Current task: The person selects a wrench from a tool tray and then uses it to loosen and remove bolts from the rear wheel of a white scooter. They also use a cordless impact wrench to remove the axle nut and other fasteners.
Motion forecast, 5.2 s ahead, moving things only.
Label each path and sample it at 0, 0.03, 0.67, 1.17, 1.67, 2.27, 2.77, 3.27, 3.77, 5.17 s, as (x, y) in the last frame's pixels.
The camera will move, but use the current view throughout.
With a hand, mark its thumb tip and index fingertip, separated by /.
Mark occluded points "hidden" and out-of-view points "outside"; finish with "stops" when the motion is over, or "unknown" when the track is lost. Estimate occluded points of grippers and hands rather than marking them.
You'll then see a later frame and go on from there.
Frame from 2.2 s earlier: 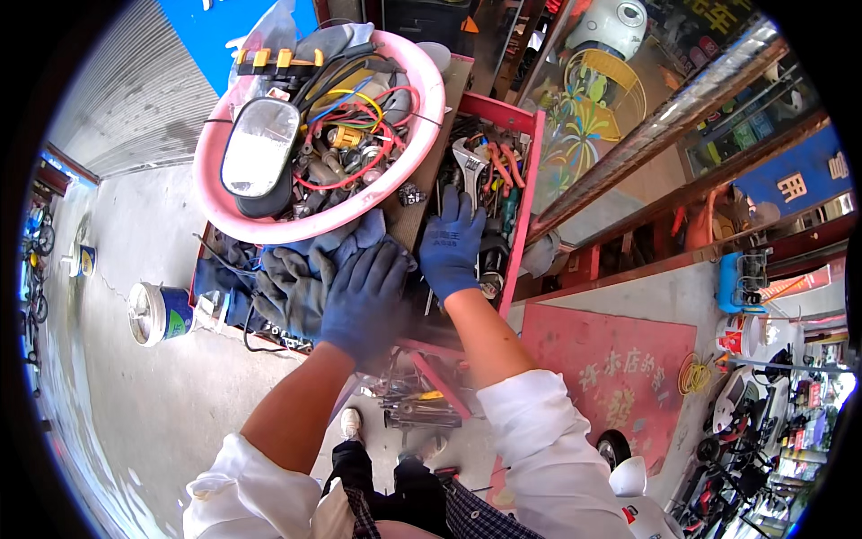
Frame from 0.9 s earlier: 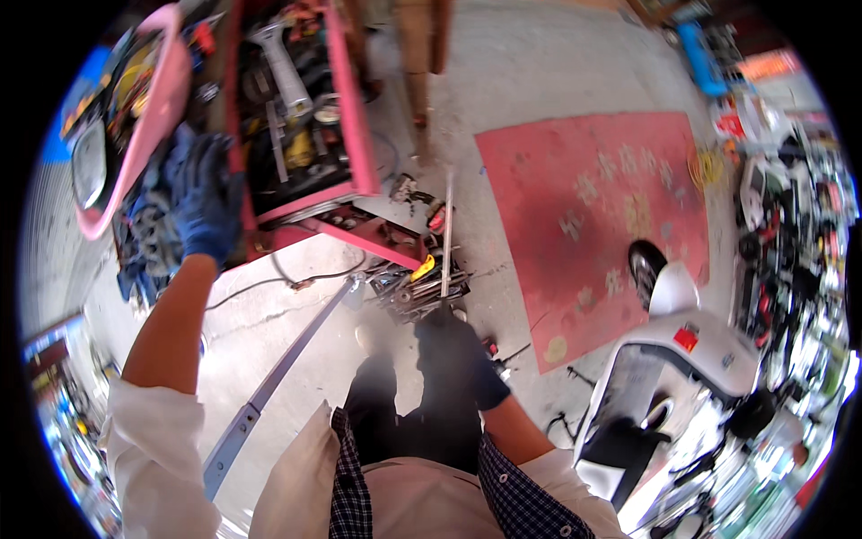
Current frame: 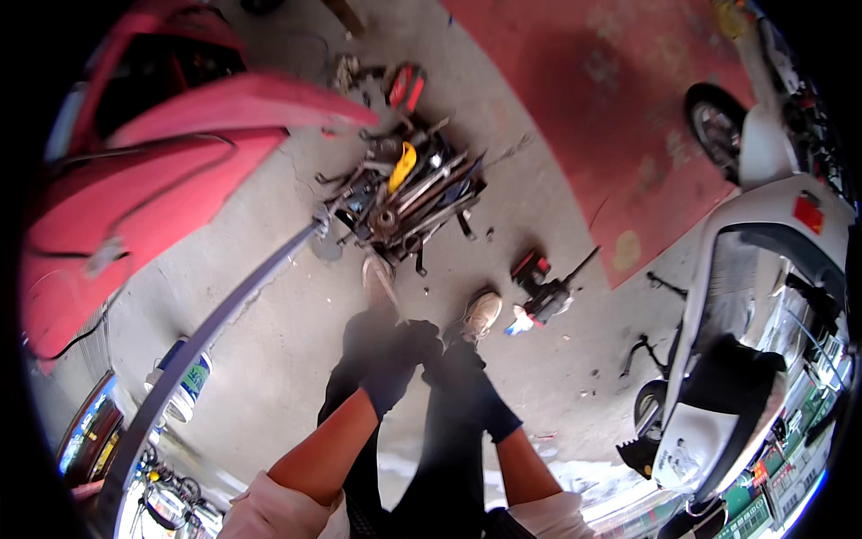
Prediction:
long green-handled screwdriver: (401, 318) (400, 316) (440, 309) (444, 309) (435, 311) (385, 301) (382, 299) (391, 301) (377, 293) (383, 292)
long dark tubular socket: hidden hidden hidden hidden hidden hidden (430, 226) (410, 330) (399, 320) (406, 322)
left hand: (431, 330)/(438, 337) (421, 324)/(429, 331) (450, 325)/(460, 332) (456, 317)/(465, 332) (448, 318)/(457, 325) (407, 308)/(415, 311) (398, 300)/(409, 306) (409, 298)/(410, 304) (398, 295)/(400, 299) (409, 299)/(409, 302)
right hand: (439, 371)/(446, 353) (442, 364)/(448, 349) (457, 161)/(463, 154) (502, 178)/(501, 168) (429, 235)/(433, 230) (404, 234)/(401, 239) (425, 252)/(422, 253) (456, 332)/(459, 323) (419, 235)/(422, 238) (438, 146)/(434, 136)

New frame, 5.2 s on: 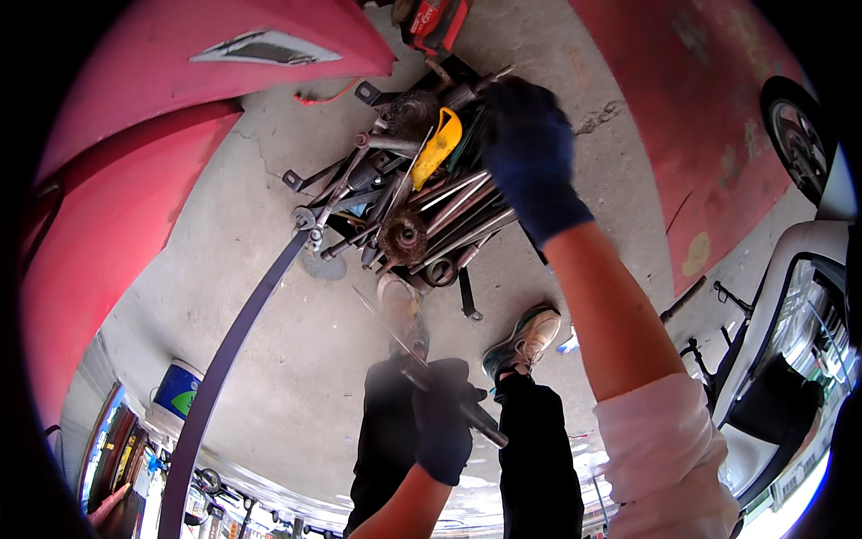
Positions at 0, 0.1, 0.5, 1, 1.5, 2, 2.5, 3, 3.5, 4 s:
red wire cup brush: (412, 113) (412, 113) (424, 153) (345, 233) (365, 206) (429, 109) (420, 150) (410, 202) stops
left hand: (457, 368)/(456, 370) (453, 370)/(454, 369) (460, 366)/(454, 369) (439, 370)/(443, 363) (431, 370)/(437, 362) (442, 358)/(444, 368) (443, 367)/(444, 357) (441, 358)/(444, 374) (449, 359)/(454, 370) (449, 358)/(460, 364)
right hand: (497, 112)/(490, 93) (432, 105)/(429, 91) (443, 150)/(448, 128) (341, 232)/(359, 209) (365, 209)/(381, 204) (423, 118)/(443, 123) (385, 129)/(393, 115) (456, 172)/(472, 144) (442, 144)/(498, 118) (489, 170)/(506, 156)

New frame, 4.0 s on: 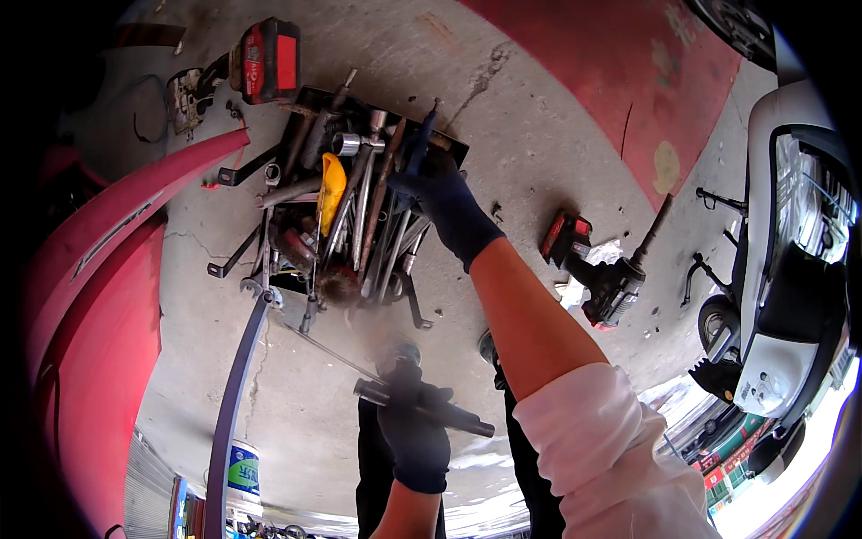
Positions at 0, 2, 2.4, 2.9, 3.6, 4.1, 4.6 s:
long dark tubular socket: (423, 408) (398, 409) (397, 409) (419, 410) (403, 404) (426, 411) (424, 419)
blue-handled pliers: (416, 155) (335, 154) (325, 171) (340, 173) (312, 178) (365, 188) (365, 188)
left hand: (409, 374)/(422, 377) (396, 388)/(404, 371) (377, 385)/(397, 371) (400, 383)/(414, 374) (390, 379)/(402, 377) (409, 377)/(422, 380) (410, 389)/(417, 378)
right hand: (391, 178)/(408, 154) (304, 235)/(350, 176) (303, 271)/(323, 200) (359, 236)/(353, 189) (300, 263)/(322, 203) (405, 209)/(389, 190) (405, 213)/(395, 192)

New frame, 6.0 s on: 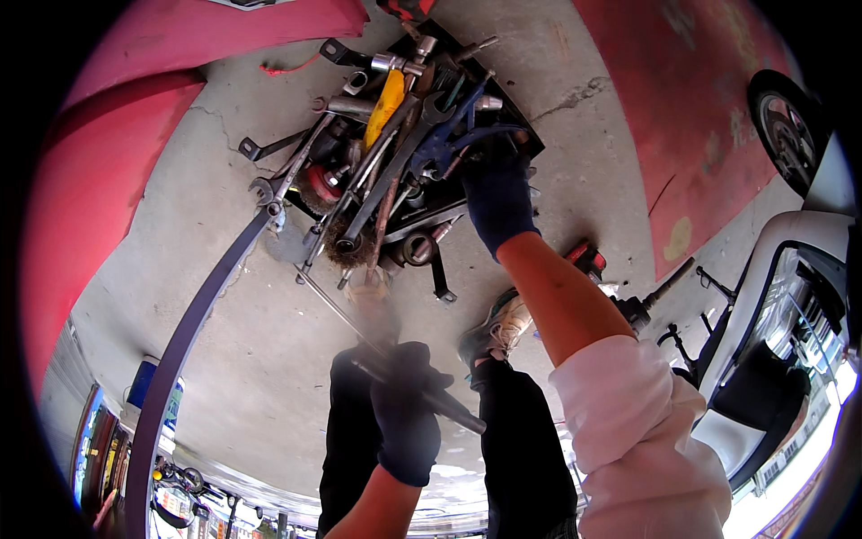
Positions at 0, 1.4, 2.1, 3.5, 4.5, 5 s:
long green-handled screwdriver: (379, 350) (390, 346) (392, 348) (389, 357) (353, 365) (356, 360)
long dark tubular socket: (420, 393) (430, 392) (436, 396) (429, 398) (397, 400) (400, 396)
rusty brown wire cup brush: (349, 243) (349, 243) (349, 243) (349, 243) (339, 255) (320, 262)
large dark combination wrench: (391, 171) (391, 171) (391, 171) (436, 201) (437, 211) (437, 211)
left hand: (422, 355)/(415, 356) (426, 362)/(431, 351) (437, 356)/(430, 361) (423, 366)/(430, 356) (385, 362)/(390, 355) (389, 354)/(393, 349)
right hand: (470, 173)/(469, 155) (513, 167)/(515, 169) (465, 198)/(456, 158) (479, 182)/(472, 161) (342, 278)/(342, 273) (333, 285)/(327, 262)

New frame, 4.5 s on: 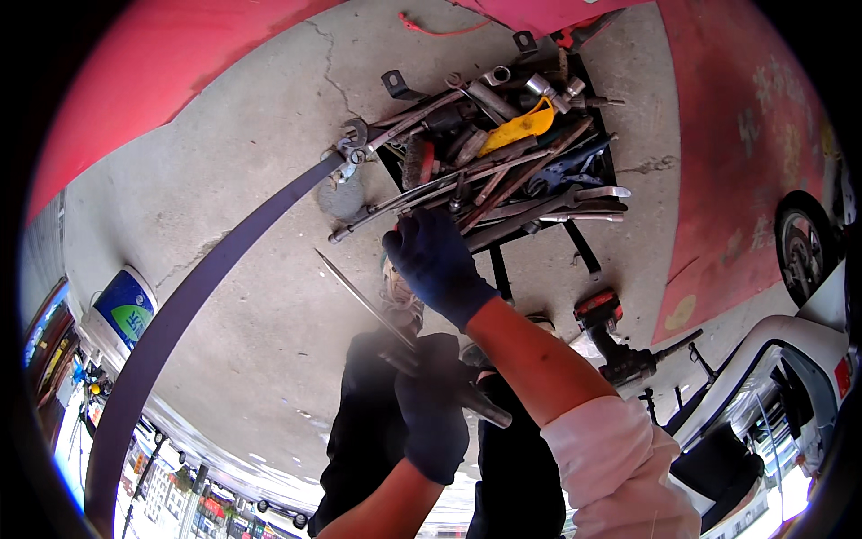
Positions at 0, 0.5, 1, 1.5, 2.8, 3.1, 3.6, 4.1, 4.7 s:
long green-handled screwdriver: (407, 342) (412, 337) (409, 336) (408, 334) (398, 334) (402, 330) (406, 330) (414, 334) (427, 330)
long dark tubular socket: (446, 388) (450, 385) (448, 383) (447, 383) (446, 383) (449, 384) (447, 381) (457, 383) (468, 380)
red wire cup brush: (418, 162) (418, 162) (418, 162) (403, 170) (338, 291) stops
rusty brown wire cup brush: (411, 226) (385, 227) (384, 216) stops
yellow utility knife: (519, 128) (519, 128) (519, 128) (519, 128) hidden (535, 142) (492, 191) (551, 156) (551, 156)
socket wrench with rusty bar handle: (541, 88) (541, 88) (541, 88) (541, 88) (541, 88) (541, 88) (541, 88) (541, 88) (583, 135)
left hand: (447, 347)/(448, 341) (452, 340)/(453, 337) (448, 341)/(448, 337) (452, 343)/(452, 339) (445, 343)/(443, 344) (451, 340)/(445, 340) (455, 341)/(443, 331) (460, 341)/(449, 340) (471, 337)/(460, 342)
right hand: (402, 251)/(405, 246) (389, 255)/(393, 229) (439, 172)/(441, 164) (426, 178)/(430, 175) (471, 151)/(470, 119) (490, 165)/(488, 139) (503, 226)/(502, 204) (465, 192)/(475, 155) (480, 219)/(480, 174)

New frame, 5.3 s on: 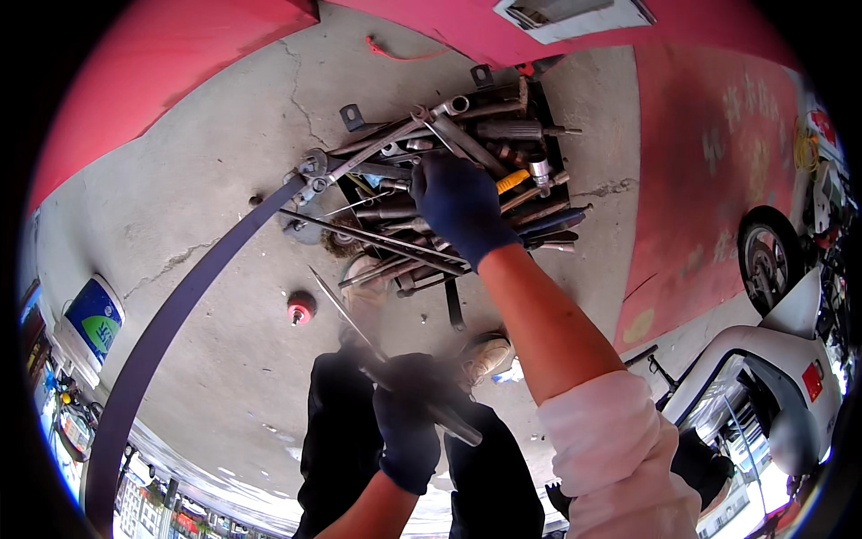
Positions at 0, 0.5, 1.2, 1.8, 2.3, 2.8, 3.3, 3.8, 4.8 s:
long green-handled screwdriver: (380, 356) (367, 365) (483, 388) (526, 419) (427, 480) (502, 468) (528, 461) (541, 457) (537, 476)
black and red cordless impact wrench: (578, 366) (578, 366) (578, 366) (578, 368) (517, 453) (354, 534) (474, 492) (486, 470) (502, 490)
long dark tubular socket: (423, 404) (408, 411) (463, 439) (512, 455) hidden hidden hidden (545, 457) hidden
left hand: (424, 363)/(419, 366) (413, 374)/(405, 383) (488, 421)/(492, 415) (521, 435)/(538, 410) (489, 463)/(450, 417) (495, 421)/(512, 392) (553, 483)/(563, 478) (535, 461)/(536, 456) (538, 439)/(548, 427)
right hand: (419, 171)/(426, 170) (413, 149)/(412, 156) (517, 447)/(518, 412) (557, 363)/(573, 370) (506, 448)/(507, 444) (344, 538)/(350, 529) (472, 487)/(472, 485) (490, 455)/(491, 461) (532, 479)/(534, 471)

